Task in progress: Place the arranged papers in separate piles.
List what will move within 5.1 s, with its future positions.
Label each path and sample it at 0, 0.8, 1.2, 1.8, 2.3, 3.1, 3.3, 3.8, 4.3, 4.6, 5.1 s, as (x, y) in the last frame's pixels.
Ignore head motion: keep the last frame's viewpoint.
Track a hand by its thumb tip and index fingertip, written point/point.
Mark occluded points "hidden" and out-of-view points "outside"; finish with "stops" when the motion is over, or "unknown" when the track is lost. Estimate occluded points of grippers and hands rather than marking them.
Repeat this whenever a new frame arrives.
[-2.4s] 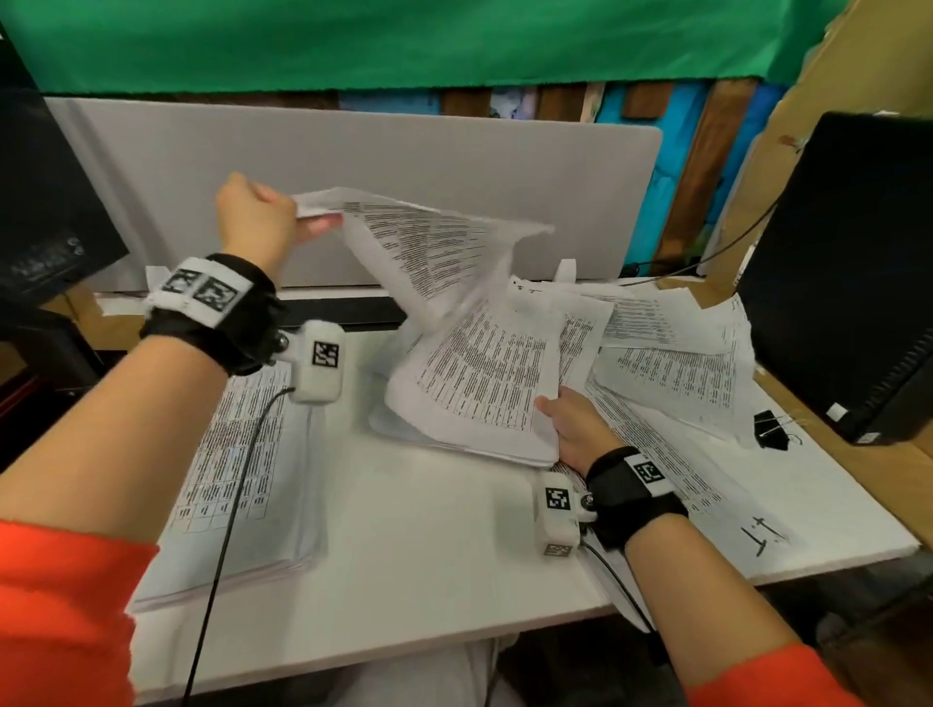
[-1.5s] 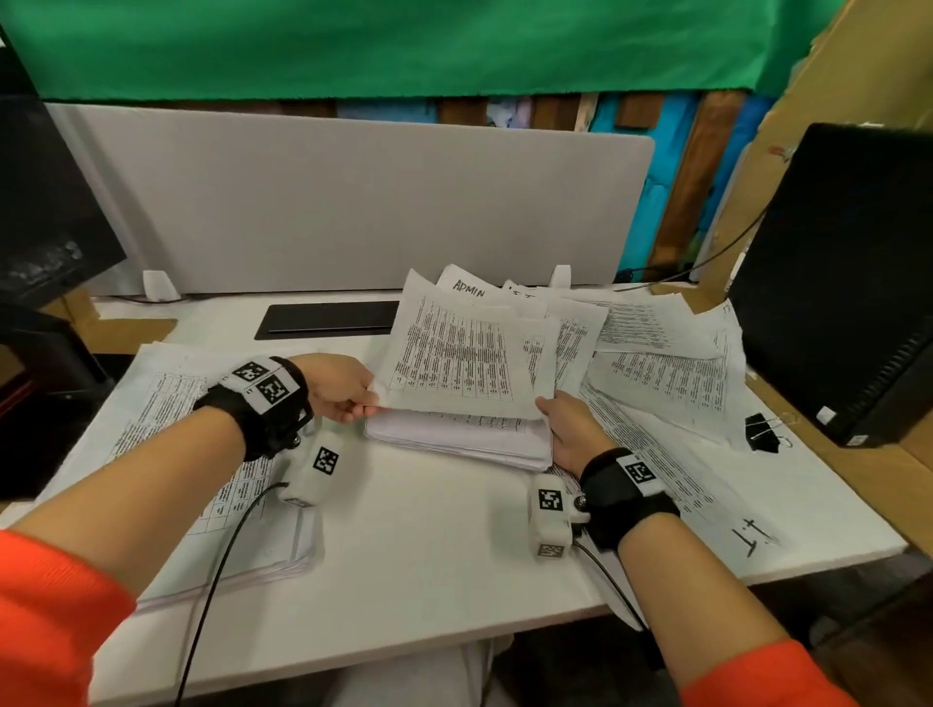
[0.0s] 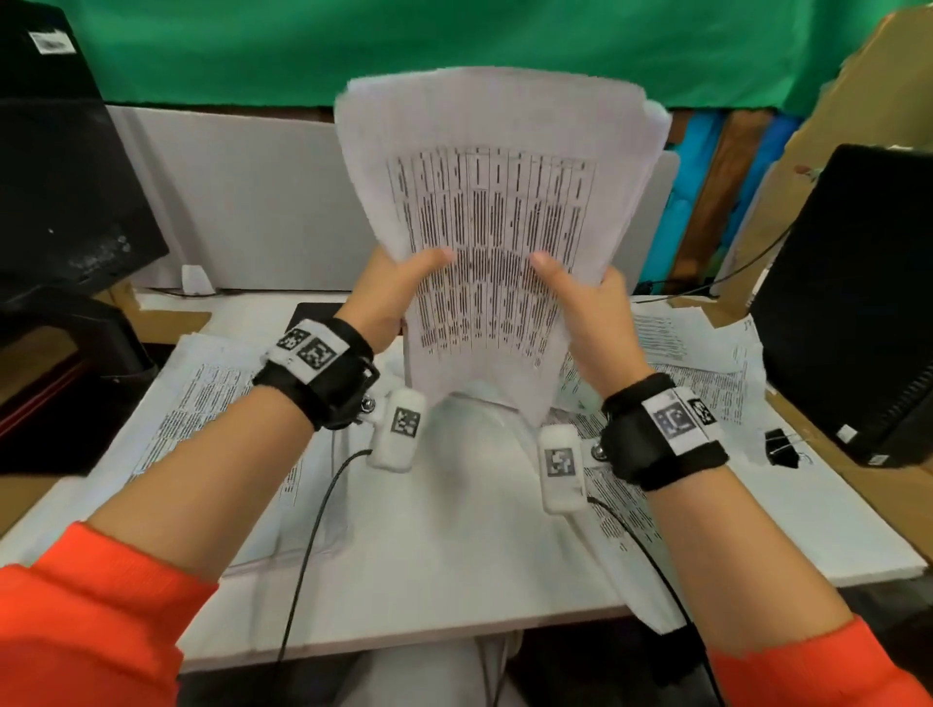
bundle of printed table sheets: (493, 241) (260, 383) (235, 445) hidden hidden hidden hidden hidden hidden hidden hidden
paper bundle with ADMIN sheet: (500, 297) (500, 297) (483, 312) (450, 358) (464, 381) (467, 396) (463, 374) (457, 379) (447, 389) (454, 371) (463, 374)
printed sheet marked IT: (587, 343) (587, 343) (587, 343) (558, 348) (610, 252) (461, 376) (452, 347) (451, 368) hidden hidden hidden
printed sheet marked I.T: (620, 532) (620, 532) (620, 532) (620, 532) (620, 532) (620, 532) (625, 495) (624, 398) (469, 364) (454, 361) (463, 367)
loose printed sheet: (682, 338) (682, 338) (682, 338) (682, 338) (682, 338) (682, 338) (682, 338) (682, 338) (682, 338) (622, 330) (547, 289)
left hand: (458, 259)/(453, 230) (174, 371)/(180, 378) (246, 329)/(240, 326) (414, 368)/(433, 352) (403, 395)/(424, 374) (422, 391)/(423, 380) (427, 362)/(425, 362) (414, 393)/(411, 369) (404, 362)/(422, 365) (415, 384)/(410, 359) (404, 376)/(416, 365)
right hand: (533, 252)/(559, 249) (512, 362)/(514, 363) (525, 353)/(514, 341) (590, 369)/(629, 374) (618, 259)/(603, 230) (573, 391)/(588, 400) (665, 489)/(719, 475) (675, 344)/(684, 339) (516, 353)/(522, 359) (554, 344)/(578, 342) (562, 326)/(548, 321)

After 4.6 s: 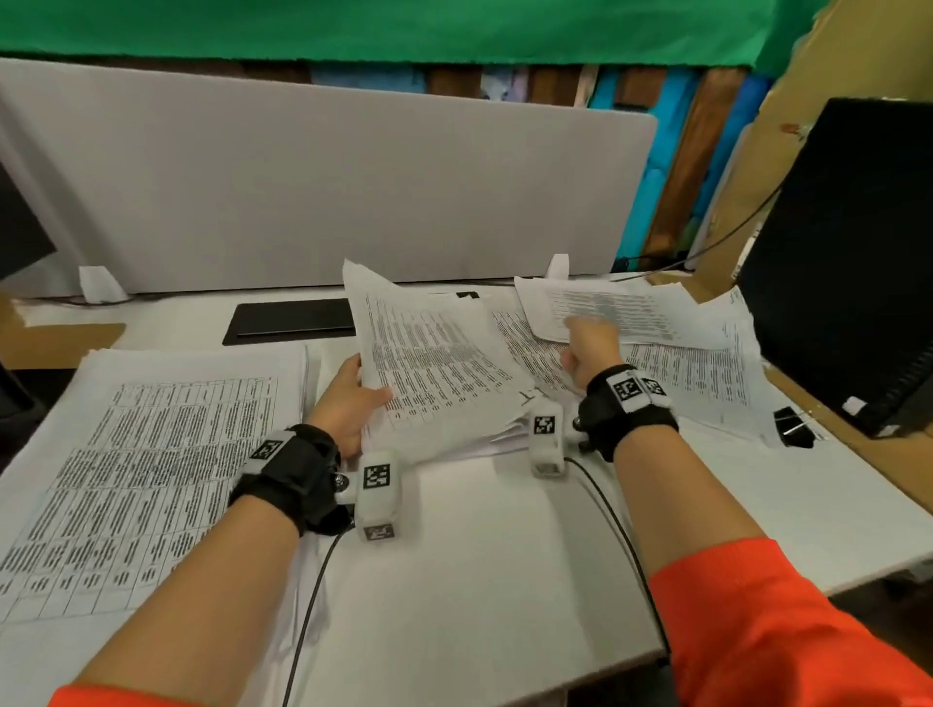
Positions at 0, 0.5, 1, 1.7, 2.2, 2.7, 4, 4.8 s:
paper bundle with ADMIN sheet: (434, 372) (445, 374) (437, 378) (433, 335) (437, 384) (441, 374) (434, 385) (455, 373)
loose printed sheet: (620, 312) (538, 267) (450, 361) hidden hidden hidden hidden hidden
creased printed sheet: (700, 372) (700, 372) (700, 372) (675, 344) (460, 309) (460, 353) hidden hidden
loose printed sheet: (525, 338) (525, 338) (525, 338) (525, 338) (525, 338) (525, 338) (623, 245) (472, 362)
left hand: (391, 392)/(382, 362) (376, 384)/(389, 369) (380, 362)/(392, 363) (374, 372)/(379, 362) (379, 376)/(400, 370) (358, 369)/(348, 340) (341, 364)/(347, 346) (382, 376)/(384, 370)
right hand: (545, 332)/(569, 328) (557, 312)/(539, 307) (517, 385)/(512, 397) (610, 391)/(614, 364) (463, 363)/(442, 353) (532, 365)/(543, 368) (670, 292)/(667, 284) (511, 403)/(533, 396)

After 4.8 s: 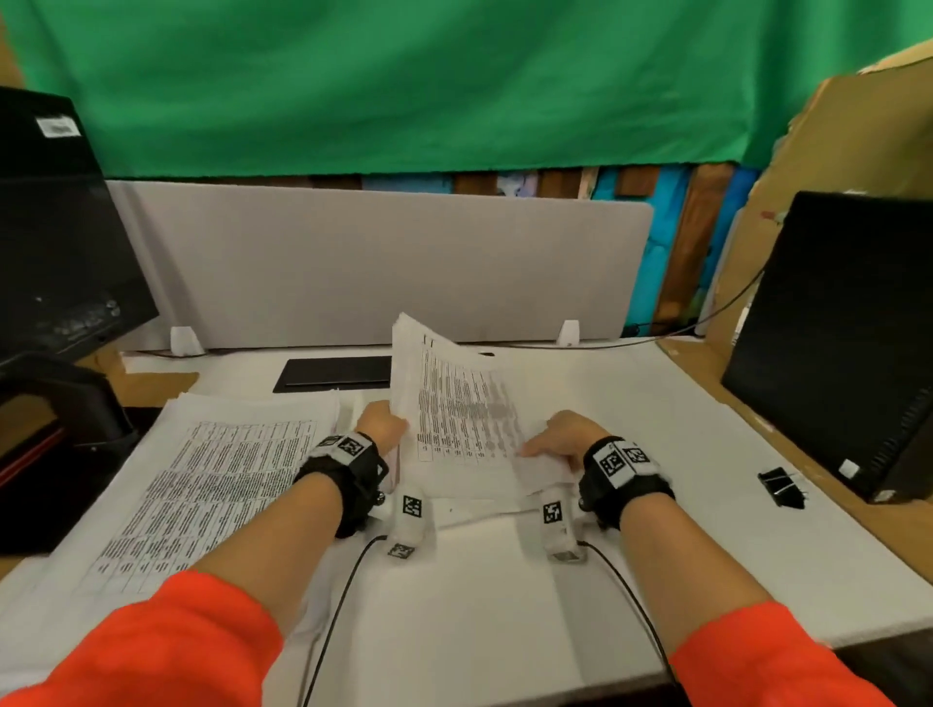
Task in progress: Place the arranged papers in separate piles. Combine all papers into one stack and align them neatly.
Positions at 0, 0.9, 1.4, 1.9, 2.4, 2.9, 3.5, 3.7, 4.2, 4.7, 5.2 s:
thick stack of printed papers: (197, 496) (197, 496) (197, 496) (197, 496) (279, 496) (438, 265) (468, 315) (495, 351) (499, 321) (509, 374) (506, 399)
paper bundle with ADMIN sheet: (464, 423) (523, 246) (470, 384) (266, 444) (267, 478) hidden hidden hidden hidden hidden hidden
left hand: (400, 423)/(403, 418) (465, 192)/(465, 160) (422, 394)/(404, 405) (158, 427)/(173, 443) (191, 517)/(177, 523) (294, 323)/(305, 308) (415, 285)/(400, 276) (453, 386)/(432, 400) (379, 333)/(388, 316) (378, 360)/(388, 343) (384, 391)/(398, 364)
right hand: (511, 452)/(534, 447) (569, 236)/(586, 208) (487, 426)/(499, 409) (348, 438)/(341, 433) (320, 496)/(334, 492) (473, 318)/(484, 291) (519, 275)/(529, 262) (549, 311)/(556, 325) (624, 370)/(623, 340) (635, 371)/(626, 338) (624, 416)/(611, 385)

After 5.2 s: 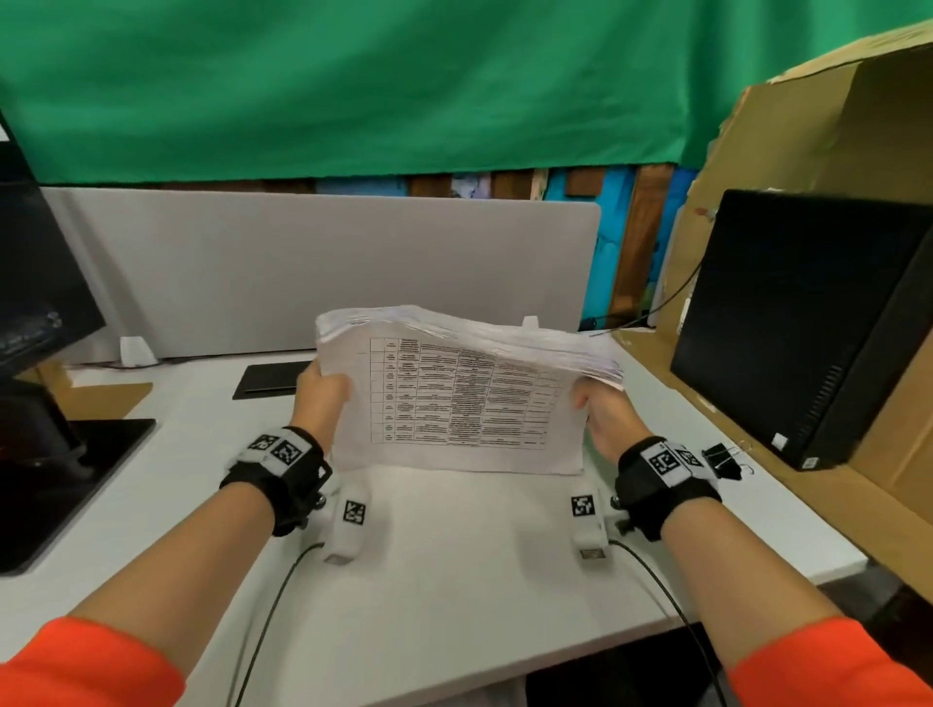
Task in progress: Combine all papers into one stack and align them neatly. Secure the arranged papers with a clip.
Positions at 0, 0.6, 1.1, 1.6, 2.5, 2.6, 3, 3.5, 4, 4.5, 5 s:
black binder clip: (722, 462) (722, 462) (722, 462) (722, 463) (721, 465) (701, 462) (494, 342) (451, 395) (451, 413) (468, 415) (512, 322)
thick stack of printed papers: (464, 394) (457, 400) (457, 382) (493, 348) (509, 502) (517, 519) (512, 545) (516, 551) (518, 547) (518, 547) (503, 463)
left hand: (343, 391)/(355, 364) (326, 403)/(341, 372) (329, 382)/(339, 357) (362, 356)/(370, 363) (401, 426)/(392, 391) (414, 436)/(405, 401) (423, 444)/(413, 410) (427, 413)/(441, 410) (451, 417)/(439, 438) (454, 414)/(456, 417) (436, 349)/(461, 320)
right hand: (572, 403)/(559, 375) (567, 390)/(566, 358) (561, 358)/(555, 342) (584, 351)/(581, 335) (712, 450)/(735, 447) (707, 449)/(721, 448) (514, 337)/(508, 336) (472, 387)/(461, 385) (456, 369)/(458, 400) (472, 381)/(469, 400) (544, 279)/(550, 302)

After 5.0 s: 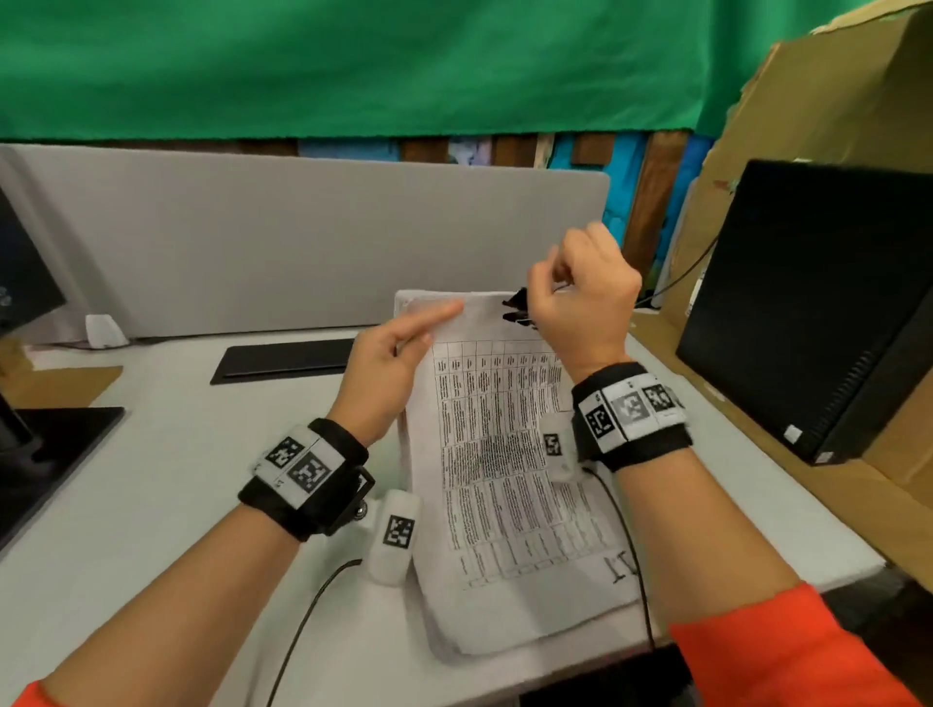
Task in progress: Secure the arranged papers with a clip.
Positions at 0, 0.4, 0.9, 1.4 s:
black binder clip: (519, 308) (588, 199) (562, 172) (391, 191)
thick stack of printed papers: (507, 466) (541, 425) (511, 397) (430, 363)
left hand: (431, 336)/(460, 304) (473, 254)/(513, 208) (427, 208)/(463, 162) (340, 262)/(315, 250)
right hand: (555, 257)/(562, 284) (608, 117)/(626, 164) (541, 108)/(570, 124) (519, 385)/(505, 389)

